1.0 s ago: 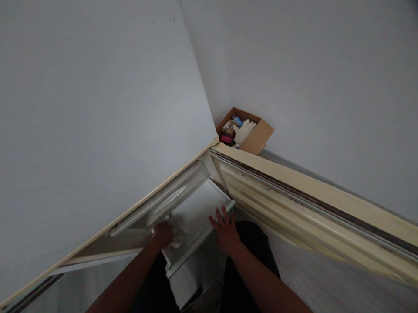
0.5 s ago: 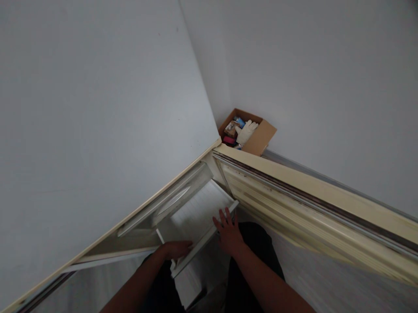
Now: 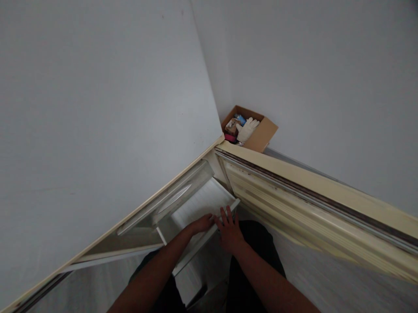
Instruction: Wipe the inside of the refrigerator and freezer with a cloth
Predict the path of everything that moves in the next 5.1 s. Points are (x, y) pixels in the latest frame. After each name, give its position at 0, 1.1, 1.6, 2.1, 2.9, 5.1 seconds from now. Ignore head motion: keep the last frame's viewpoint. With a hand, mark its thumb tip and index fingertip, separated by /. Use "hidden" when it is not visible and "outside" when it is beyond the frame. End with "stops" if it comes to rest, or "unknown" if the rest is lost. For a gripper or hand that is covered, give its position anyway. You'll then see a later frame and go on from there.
white cleaning cloth: (212, 218) (193, 232) (193, 225) (209, 197) (197, 208) (186, 215)
left hand: (217, 222)/(215, 221) (187, 238)/(191, 235) (188, 228)/(185, 222) (207, 198)/(204, 194) (193, 209)/(194, 202) (191, 219)/(186, 216)

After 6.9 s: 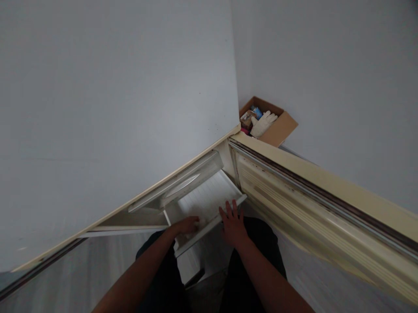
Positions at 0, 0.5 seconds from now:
white cleaning cloth: (185, 237) (217, 257)
left hand: (201, 216)/(199, 217) (218, 245)/(219, 233)

